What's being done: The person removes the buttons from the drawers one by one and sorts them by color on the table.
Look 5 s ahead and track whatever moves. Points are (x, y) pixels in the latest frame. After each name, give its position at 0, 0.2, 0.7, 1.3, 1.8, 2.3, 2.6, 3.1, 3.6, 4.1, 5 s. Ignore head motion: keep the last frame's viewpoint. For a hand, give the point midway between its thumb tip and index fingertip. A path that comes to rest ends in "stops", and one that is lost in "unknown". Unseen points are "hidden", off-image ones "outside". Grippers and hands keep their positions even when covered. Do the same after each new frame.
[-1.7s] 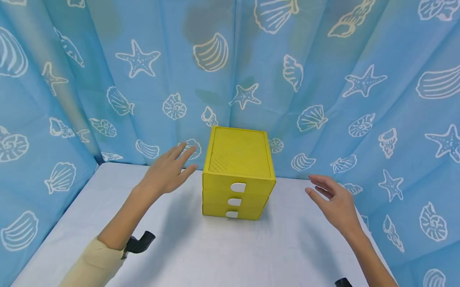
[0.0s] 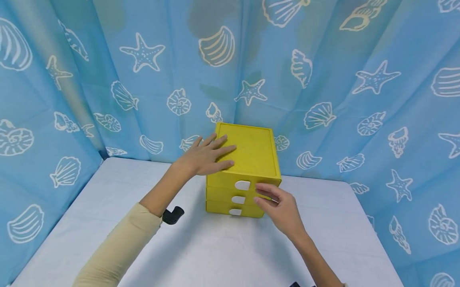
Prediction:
yellow drawer with white handle: (243, 183) (243, 183) (243, 183) (242, 183) (242, 186) (241, 199) (241, 209) (240, 223) (240, 230) stops
right hand: (258, 190) (254, 190) (250, 188) (247, 184) (247, 188) (247, 201) (247, 211) (248, 226) (248, 234) (249, 236) (267, 197)

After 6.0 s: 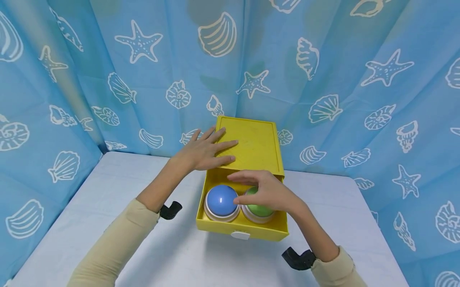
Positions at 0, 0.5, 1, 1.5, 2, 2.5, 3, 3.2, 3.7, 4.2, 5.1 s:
blue button with white base: (222, 203) (222, 203) (223, 203) (226, 197) (254, 185) (304, 168) (306, 178) (305, 183) (300, 189) (296, 191) (292, 192)
right hand: (234, 188) (228, 194) (227, 197) (231, 190) (261, 179) (311, 166) (310, 175) (308, 179) (303, 186) (297, 187) (297, 186)

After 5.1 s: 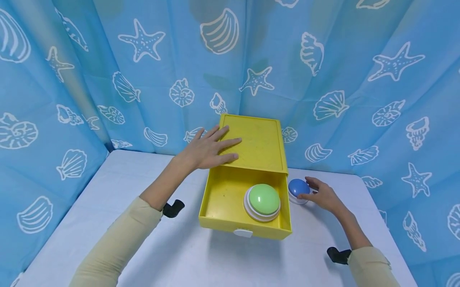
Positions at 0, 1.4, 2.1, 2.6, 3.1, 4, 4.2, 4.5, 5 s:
green button with white base: (262, 202) (262, 202) (262, 202) (261, 201) (262, 201) (263, 197) (264, 193) (270, 190) (295, 179)
right hand: (302, 185) (288, 188) (266, 191) (262, 196) (262, 199) (264, 193) (266, 190) (275, 186) (300, 177)

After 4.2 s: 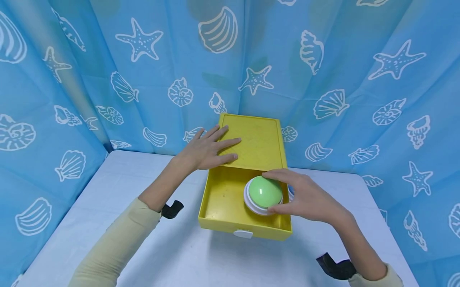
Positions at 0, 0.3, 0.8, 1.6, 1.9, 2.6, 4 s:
green button with white base: (264, 195) (270, 191) (295, 180) (324, 176) (327, 178) (330, 187) (325, 193)
right hand: (266, 191) (275, 186) (300, 178) (326, 173) (329, 174) (332, 183) (323, 188)

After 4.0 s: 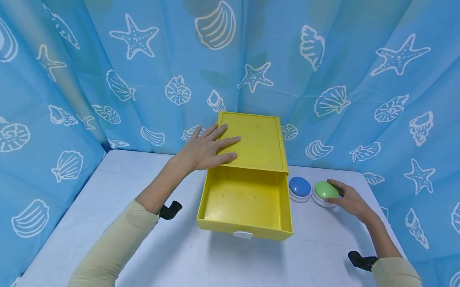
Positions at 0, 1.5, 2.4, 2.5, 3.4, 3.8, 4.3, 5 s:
right hand: (324, 187) (328, 176) (318, 198) (315, 203) (272, 239) (258, 242) (253, 239) (254, 227)

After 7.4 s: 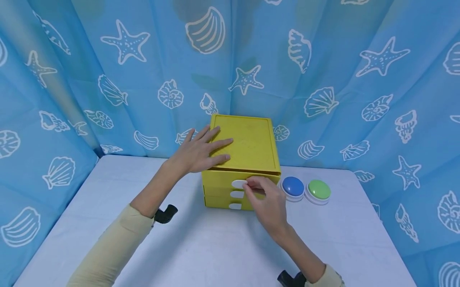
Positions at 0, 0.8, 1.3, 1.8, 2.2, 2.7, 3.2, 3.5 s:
right hand: (247, 183) (247, 179) (247, 180) (247, 191) (244, 196) stops

